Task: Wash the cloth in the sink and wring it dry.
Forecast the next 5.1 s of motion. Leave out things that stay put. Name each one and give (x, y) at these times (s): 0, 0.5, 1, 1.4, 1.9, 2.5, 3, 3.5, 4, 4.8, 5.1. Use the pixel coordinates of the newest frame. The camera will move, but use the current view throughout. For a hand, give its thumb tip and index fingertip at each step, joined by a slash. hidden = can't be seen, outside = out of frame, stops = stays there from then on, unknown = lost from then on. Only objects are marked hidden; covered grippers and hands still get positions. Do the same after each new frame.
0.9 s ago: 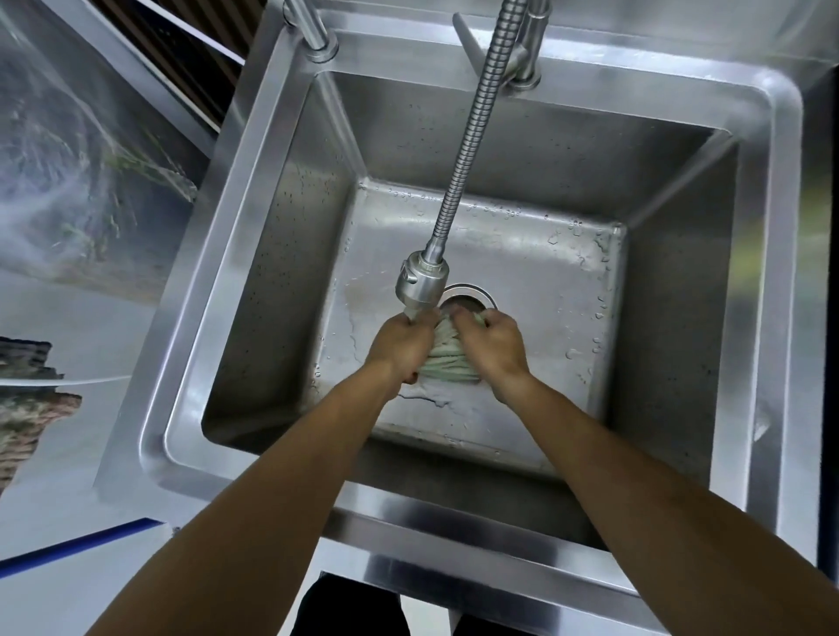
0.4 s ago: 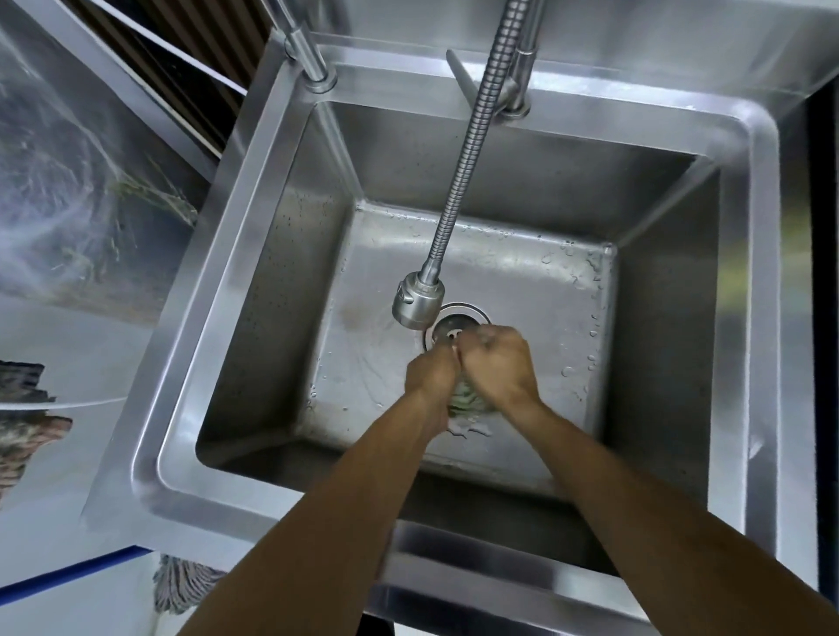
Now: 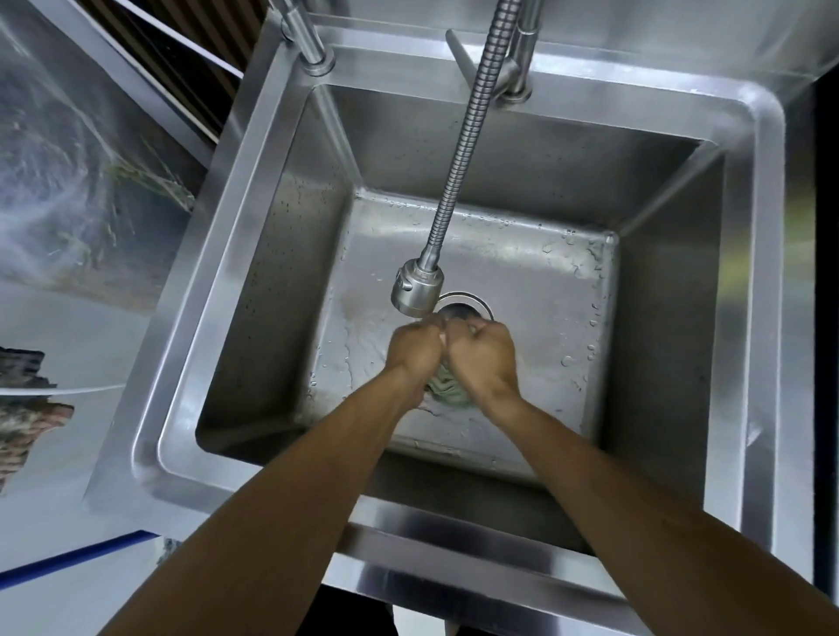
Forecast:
green cloth: (447, 380) (429, 356) (430, 360) (462, 354) (539, 287) (548, 289) (536, 317) (529, 347) (498, 330) (498, 356) (484, 350)
metal faucet lever handle: (463, 60) (463, 60) (463, 60) (463, 60) (463, 56) (483, 70) stops
left hand: (438, 330)/(454, 341) (414, 328)/(423, 332) (424, 322)/(432, 331) (436, 304)/(452, 325) (499, 71)/(487, 88) (512, 171)/(486, 131) (530, 318)/(545, 328) (493, 352)/(516, 318) (489, 347)/(481, 340) (465, 361)/(478, 330) (428, 357)/(452, 331)
right hand: (455, 325)/(455, 347) (421, 349)/(426, 339) (428, 288)/(423, 318) (445, 318)/(455, 333) (534, 284)/(541, 268) (552, 286)/(556, 252) (568, 311)/(546, 303) (523, 357)/(497, 341) (509, 339)/(507, 339) (497, 373)/(502, 354) (477, 403)/(504, 385)

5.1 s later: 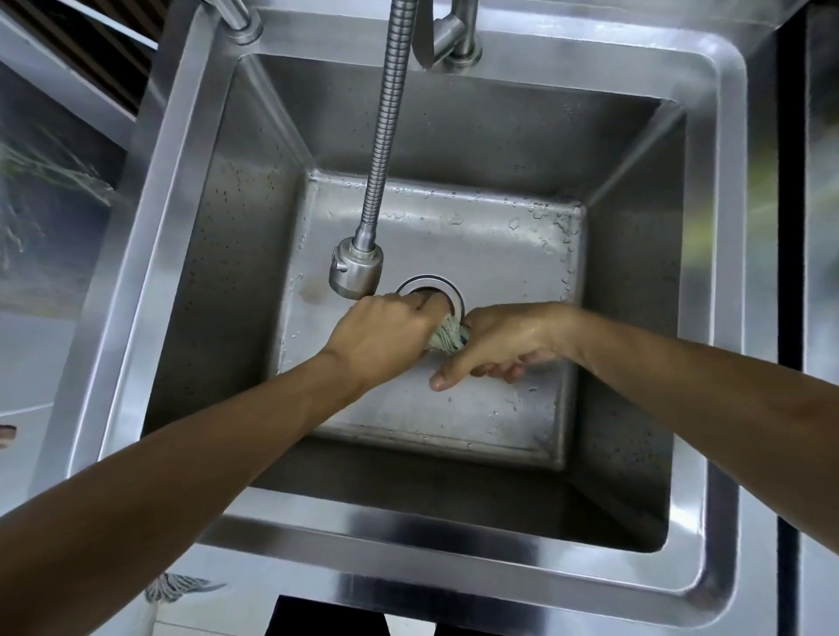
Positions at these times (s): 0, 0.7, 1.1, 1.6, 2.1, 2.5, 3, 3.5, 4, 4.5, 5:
green cloth: (448, 336) (448, 340) (456, 335) (465, 315) (470, 322) (475, 328) (524, 286) (758, 462) hidden outside outside
left hand: (393, 347)/(416, 317) (450, 384)/(435, 374) (439, 335)/(445, 316) (450, 323)/(439, 315) (472, 322)/(453, 300) (473, 299)/(472, 284) (513, 271)/(528, 250) (744, 405)/(827, 388) unknown
right hand: (443, 391)/(470, 372) (454, 354)/(461, 344) (458, 334)/(483, 350) (466, 327)/(459, 299) (483, 290)/(474, 299) (488, 298)/(491, 292) (551, 286)/(552, 264) outside unknown

